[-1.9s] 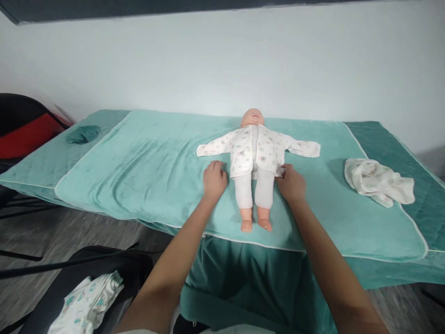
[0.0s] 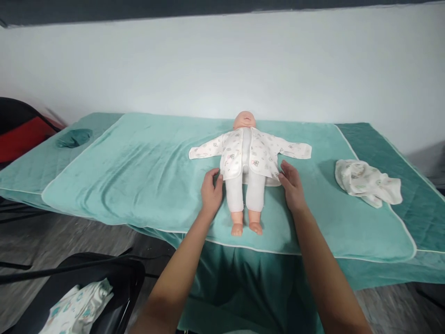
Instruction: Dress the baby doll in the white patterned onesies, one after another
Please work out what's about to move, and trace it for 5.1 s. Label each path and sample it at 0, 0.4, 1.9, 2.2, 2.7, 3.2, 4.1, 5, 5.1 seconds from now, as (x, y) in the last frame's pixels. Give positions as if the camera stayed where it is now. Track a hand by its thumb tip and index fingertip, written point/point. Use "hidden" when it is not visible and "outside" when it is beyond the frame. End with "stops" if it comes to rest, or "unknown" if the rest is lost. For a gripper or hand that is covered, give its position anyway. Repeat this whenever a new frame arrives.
white patterned baby pants: (367, 182) (367, 182) (367, 182) (367, 182) (367, 182) (367, 182) (274, 173) (221, 169) (223, 172)
white patterned baby jacket: (249, 153) (249, 153) (248, 138) (248, 139) (247, 138) (247, 143) stops
baby doll: (245, 170) (245, 170) (245, 150) stops
left hand: (220, 176)/(219, 171) (217, 177)/(219, 174) (229, 137)/(237, 139) (204, 138)/(213, 139) (195, 143)/(199, 142) (203, 157)/(202, 155) (267, 194)/(263, 161) unknown
right hand: (279, 175)/(282, 164) (284, 177)/(288, 171) unknown

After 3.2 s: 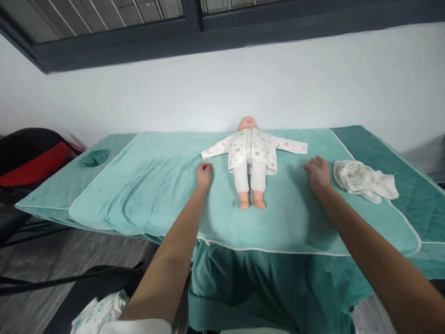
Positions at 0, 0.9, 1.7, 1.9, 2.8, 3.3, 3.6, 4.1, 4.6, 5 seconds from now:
white patterned baby pants: (364, 180) (276, 177) (228, 176) (230, 179) (255, 161) (257, 157) (252, 182) (259, 185) (257, 195) (250, 191)
left hand: (210, 167)/(210, 165) (269, 193)/(264, 166) unknown
right hand: (311, 163)/(314, 158) (282, 164)/(274, 162) (237, 209)/(238, 190) (230, 210)/(234, 206) (260, 139)/(253, 142) (258, 114)/(280, 128) (249, 161)/(256, 169) (261, 150)/(256, 156) (262, 149)/(254, 155) (253, 192)/(246, 185)

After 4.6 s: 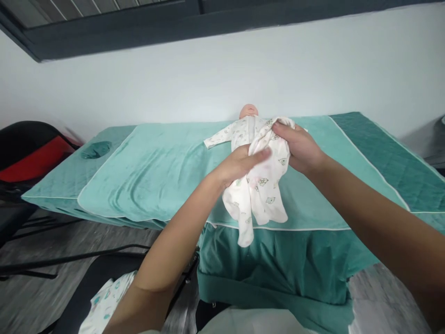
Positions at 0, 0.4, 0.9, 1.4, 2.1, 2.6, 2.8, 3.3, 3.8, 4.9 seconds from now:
white patterned baby pants: (261, 176) (255, 173) (260, 173) (255, 172) (255, 176) (262, 194) (259, 196) (255, 193) (259, 193) (259, 173)
left hand: (269, 148)/(265, 143) (263, 147)/(263, 142) (253, 142)/(258, 142) (251, 142)/(259, 141) (265, 152)/(263, 153) (265, 179)/(261, 180) (266, 178)/(263, 179) (268, 176)/(267, 177) (268, 188)/(270, 180) (261, 154)/(261, 148)
right hand: (270, 122)/(261, 132) (261, 163)/(254, 161) (265, 149)/(253, 150) (257, 166)/(247, 159) (263, 159)/(257, 157) (263, 180)/(264, 178) (264, 179)/(264, 177) (270, 175)/(273, 182) (279, 174)/(273, 177) (278, 151)/(278, 158)

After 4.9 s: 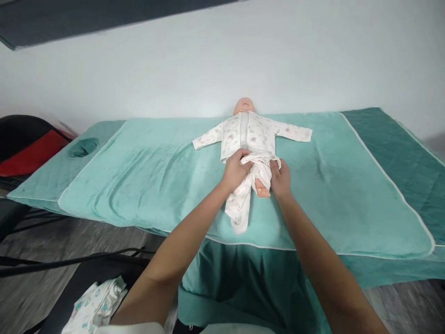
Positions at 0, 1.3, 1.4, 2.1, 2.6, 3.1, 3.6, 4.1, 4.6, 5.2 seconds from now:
white patterned baby pants: (249, 184) (240, 174) (237, 175) (236, 176) (240, 173) (245, 173) (242, 176) (244, 170) (242, 174) (250, 184)
left hand: (252, 162)/(253, 155) (236, 155)/(232, 156) (232, 152)/(228, 157) (230, 151)/(227, 158) (233, 155)/(236, 156) (242, 168)/(240, 164) (228, 154)/(232, 155) (243, 164)/(240, 155) (233, 154)/(233, 152) (243, 183)/(244, 182)
right hand: (273, 159)/(273, 167) (235, 154)/(240, 154) (235, 165)/(237, 162) (234, 165)/(236, 166) (240, 152)/(239, 154) (243, 149)/(242, 148) (235, 170)/(235, 168) (242, 151)/(244, 150) (236, 167)/(239, 166) (243, 171)/(238, 170)

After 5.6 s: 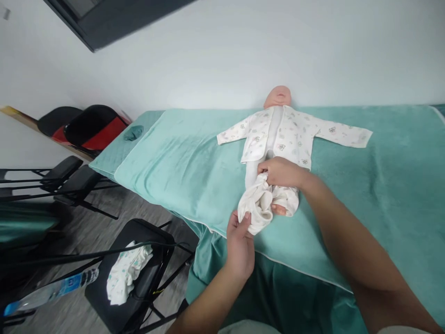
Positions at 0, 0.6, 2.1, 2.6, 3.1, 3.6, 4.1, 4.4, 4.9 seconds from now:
white patterned baby pants: (265, 200) (265, 200) (262, 180) (261, 181) (262, 185) stops
left hand: (251, 213)/(250, 208) (248, 205)/(249, 208) (243, 147)/(242, 150) (240, 151)/(238, 152) (243, 183)/(243, 193) (235, 169)/(237, 175) (262, 155)/(258, 147) (256, 154)/(261, 147) (252, 143)/(255, 142)
right hand: (267, 181)/(260, 181) (267, 183)/(265, 185) (265, 160)/(269, 162) (258, 165)/(259, 162) (262, 174)/(254, 166) (257, 171)/(254, 165) (274, 157)/(279, 149) (276, 150)/(277, 151) (278, 150)/(284, 153)

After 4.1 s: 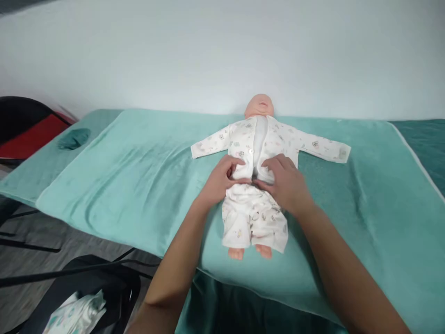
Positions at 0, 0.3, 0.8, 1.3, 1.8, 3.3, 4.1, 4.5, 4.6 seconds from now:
white patterned baby pants: (253, 217) (253, 217) (253, 217) (253, 217) (253, 217) (251, 201) (256, 196) stops
white patterned baby jacket: (263, 145) (259, 144) (259, 145) (268, 154) (267, 154) (266, 143) stops
left hand: (248, 177)/(243, 165) (241, 174)/(245, 165) (235, 160)/(239, 158) unknown
right hand: (261, 178)/(267, 168) (263, 170)/(264, 170) (266, 170)/(273, 173) (343, 166)/(348, 170) (331, 182)/(336, 180) (281, 179)/(283, 183) (280, 172)/(279, 167) (283, 169)/(282, 154) (283, 169)/(278, 154)

